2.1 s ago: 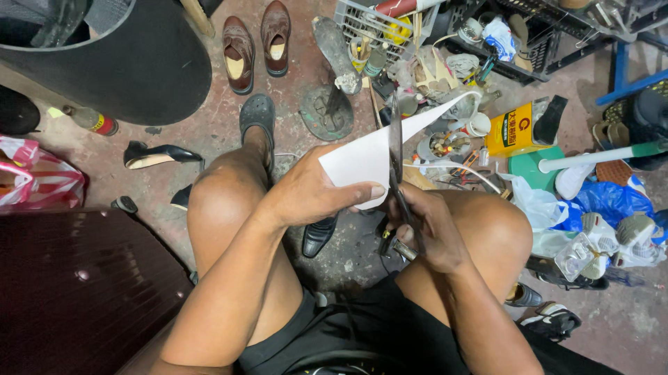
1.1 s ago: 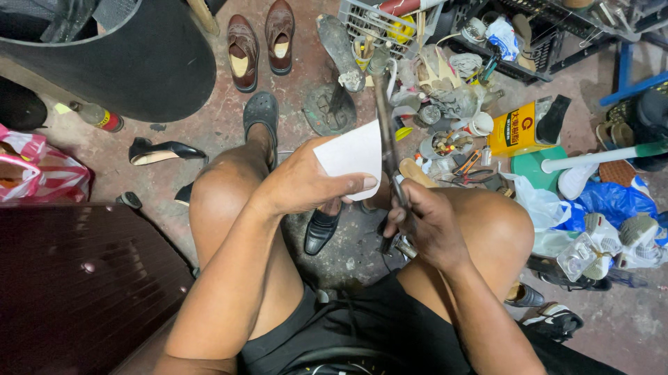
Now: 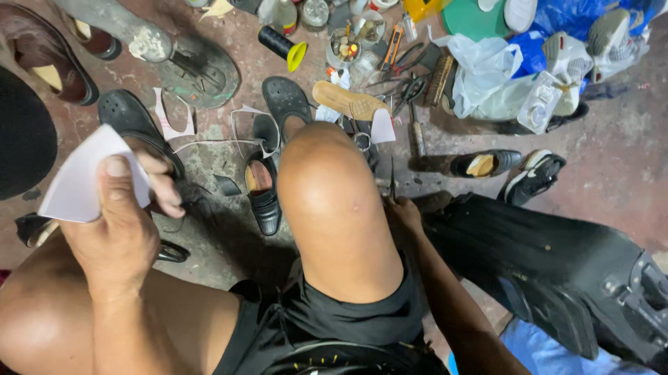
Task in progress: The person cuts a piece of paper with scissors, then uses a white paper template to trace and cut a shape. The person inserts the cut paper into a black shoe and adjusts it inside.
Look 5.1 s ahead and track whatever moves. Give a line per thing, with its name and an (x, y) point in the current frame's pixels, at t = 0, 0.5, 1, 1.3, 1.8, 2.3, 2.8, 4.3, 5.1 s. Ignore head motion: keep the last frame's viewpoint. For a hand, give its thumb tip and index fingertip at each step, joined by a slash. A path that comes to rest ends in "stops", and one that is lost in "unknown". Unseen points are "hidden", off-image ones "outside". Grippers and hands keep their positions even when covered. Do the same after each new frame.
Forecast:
white fiber board piece with pink print: (92, 177) (137, 207) (210, 235) (204, 235) (196, 206) (213, 208) (221, 174) (197, 274) hidden
black leather loafer: (263, 194) (263, 194) (263, 194) (263, 194) (263, 194) (266, 192) (240, 149) (260, 173) (316, 237)
left hand: (111, 156)/(154, 169) (166, 200)/(138, 197) (204, 243)/(169, 217) (194, 257)/(119, 234) (210, 188)/(210, 189) (239, 182)/(239, 188) (182, 193)/(178, 185) (178, 284)/(155, 269) (180, 364)/(176, 341)
right hand: (381, 189)/(388, 202) (353, 183)/(362, 192) (337, 250)/(336, 223) (228, 235)/(222, 223) (227, 215)/(217, 196) (242, 206)/(235, 193) (250, 179)/(255, 170) (227, 269)/(228, 263) (295, 243)/(275, 224)

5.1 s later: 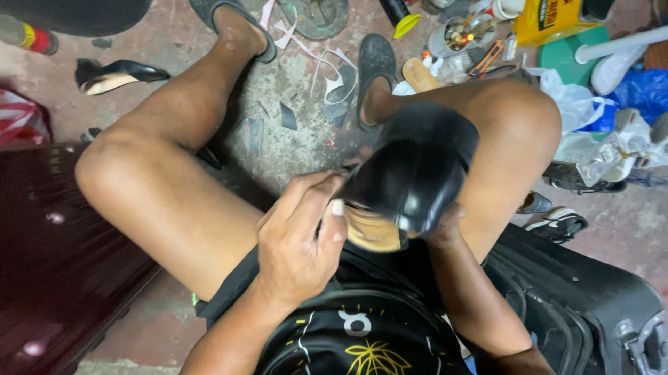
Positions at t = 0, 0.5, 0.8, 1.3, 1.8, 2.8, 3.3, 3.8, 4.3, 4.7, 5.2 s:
black leather loafer: (407, 177) (406, 182) (369, 197) (337, 211) (325, 227) (310, 246) (304, 248) (311, 252) (380, 313) (351, 266) (313, 244)
left hand: (337, 200)/(336, 180) (365, 244)/(364, 226) (361, 270)/(365, 263) (339, 241)/(331, 249) (313, 252)/(314, 245) (299, 266)/(317, 250) (293, 270)/(312, 255) (324, 328)/(321, 324) outside outside (290, 293)/(289, 273)
right hand: (434, 155)/(397, 140) (442, 163)/(395, 144) (418, 191)/(366, 170) (378, 203)/(340, 195) (354, 225)/(330, 230) (347, 234)/(322, 243) (344, 236)/(329, 247) (362, 234)/(333, 245) (411, 225)/(365, 240) (407, 223)/(353, 234) (364, 212)/(328, 227)

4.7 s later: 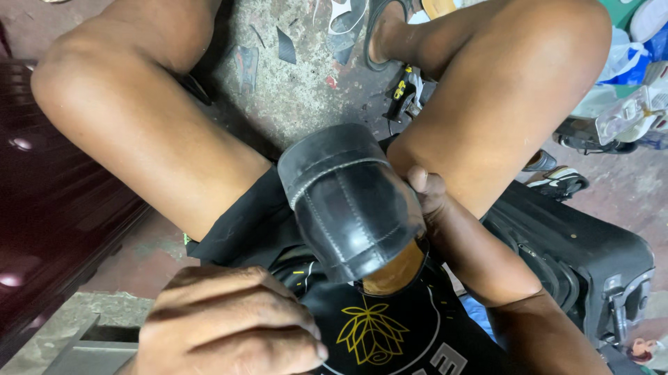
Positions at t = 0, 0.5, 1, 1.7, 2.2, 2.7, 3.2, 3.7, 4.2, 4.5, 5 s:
white fiber board piece with pink print: hidden hidden hidden hidden hidden (270, 170) (232, 88) (322, 60) (388, 69) (366, 61) (410, 34)
black leather loafer: (353, 208) (313, 178) (282, 218) (278, 229) (282, 220) (314, 181) (559, 113) (515, 136) (443, 128) (419, 155) (368, 141)
left hand: (320, 362)/(310, 342) (290, 229)/(289, 207) (281, 247)/(273, 245) (276, 259)/(291, 250) (272, 254)/(289, 247) (224, 198)/(227, 170) (238, 124)/(211, 81) (316, 86)/(303, 53) (378, 94)/(369, 62) (357, 84)/(347, 57) (410, 60)/(395, 47)
right hand: (418, 165)/(356, 175) (371, 151)/(329, 167) (339, 174)/(305, 208) (332, 183)/(293, 218) (330, 180)/(296, 217) (359, 144)/(317, 160) (577, 97)/(520, 77) (589, 130)/(512, 119) (488, 105)/(441, 115) (430, 116)/(413, 127) (392, 121)/(390, 128)

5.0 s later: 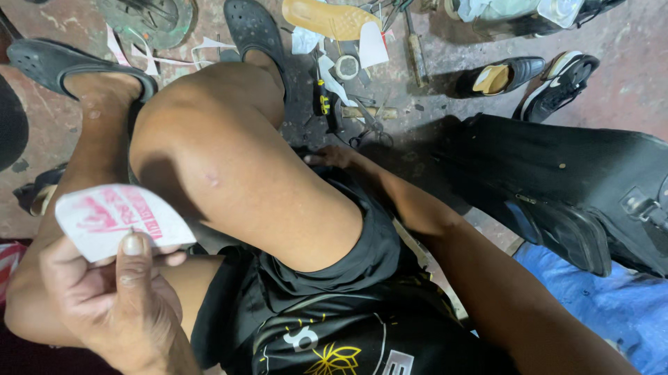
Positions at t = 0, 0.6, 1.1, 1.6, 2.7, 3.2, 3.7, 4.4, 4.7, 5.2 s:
white fiber board piece with pink print: (120, 219) (86, 220) (85, 228) (85, 236) outside outside outside (0, 295) (35, 278) (67, 267)
large metal scissors: (367, 120) (367, 120) (367, 120) hidden (378, 71) (170, 222) (184, 217) (191, 211) (190, 216) (196, 207)
black leather loafer: (318, 167) hidden hidden hidden (264, 175) stops
left hand: (132, 238)/(114, 237) (106, 236)/(90, 229) (106, 242)/(89, 234) (112, 243)/(90, 230) outside outside (19, 313)/(13, 294) (25, 304)/(16, 285) (63, 291)/(46, 268) (89, 280)/(71, 259)
right hand: (300, 160)/(313, 159) (339, 136)/(364, 127) (341, 134)/(371, 134) (331, 155)/(343, 151) (349, 228)/(344, 210) (168, 346)/(203, 294) (185, 325)/(221, 279) (204, 299)/(231, 276) (190, 311)/(225, 275) (196, 292)/(224, 267)

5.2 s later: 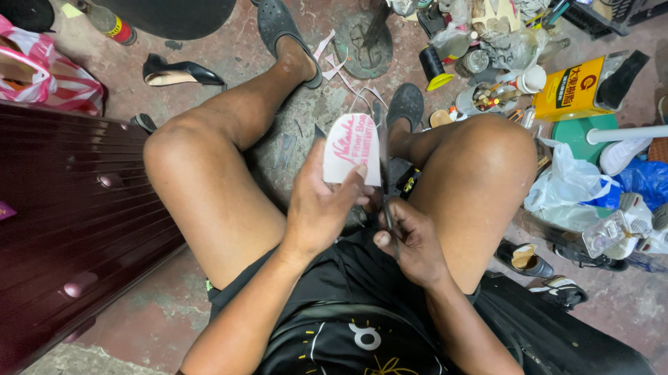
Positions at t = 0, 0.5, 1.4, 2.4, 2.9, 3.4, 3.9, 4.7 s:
white fiber board piece with pink print: (352, 150) (355, 163) (348, 170) (339, 161) (345, 168) (357, 169) (364, 171) (383, 221)
large metal scissors: (384, 182) (385, 182) (379, 188) (602, 210) (461, 256) (461, 246) hidden hidden
black leather loafer: (368, 199) (368, 199) (368, 199) (368, 199) (368, 199) (368, 199) (419, 203) (545, 214)
left hand: (359, 169)/(353, 148) (363, 182)/(358, 163) (359, 189)/(353, 172) (335, 170)/(341, 165) (342, 169)/(346, 160) (357, 150)/(365, 161) (370, 162)/(370, 158) (388, 211)/(400, 175)
right hand: (371, 234)/(389, 233) (371, 230)/(384, 230) (368, 236)/(387, 236) (562, 255)/(539, 256) (449, 250)/(449, 262) (426, 245)/(431, 252) (391, 219)/(396, 219) (599, 222)/(585, 213)

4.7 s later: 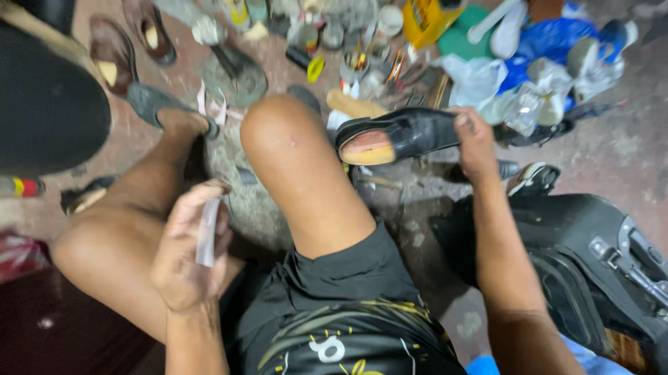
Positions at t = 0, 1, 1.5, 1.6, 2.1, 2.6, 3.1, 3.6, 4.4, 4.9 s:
white fiber board piece with pink print: (208, 231) (136, 193) (253, 180) (260, 183) (271, 173) (282, 167) (250, 155) (216, 148) (238, 141) hidden
black leather loafer: (402, 135) (286, 128) (302, 147) (301, 144) (302, 150) (309, 165) (283, 156) (261, 155) (271, 155) (270, 154)
left hand: (191, 223)/(212, 184) (120, 201)/(98, 162) (245, 177)/(239, 176) (254, 178)/(247, 181) (269, 164)/(237, 159) (226, 144)/(285, 139) (188, 151)/(255, 130) (181, 153)/(245, 130) (182, 151)/(248, 129) (189, 147)/(242, 127)
right hand: (455, 114)/(447, 112) (206, 40)/(223, 68) (232, 79)/(246, 101) (239, 81)/(252, 100) (252, 76)/(264, 94) (245, 89)/(257, 110) (247, 88)/(254, 82) (227, 160)/(237, 156) (223, 135)/(211, 119) (250, 165)/(238, 139)

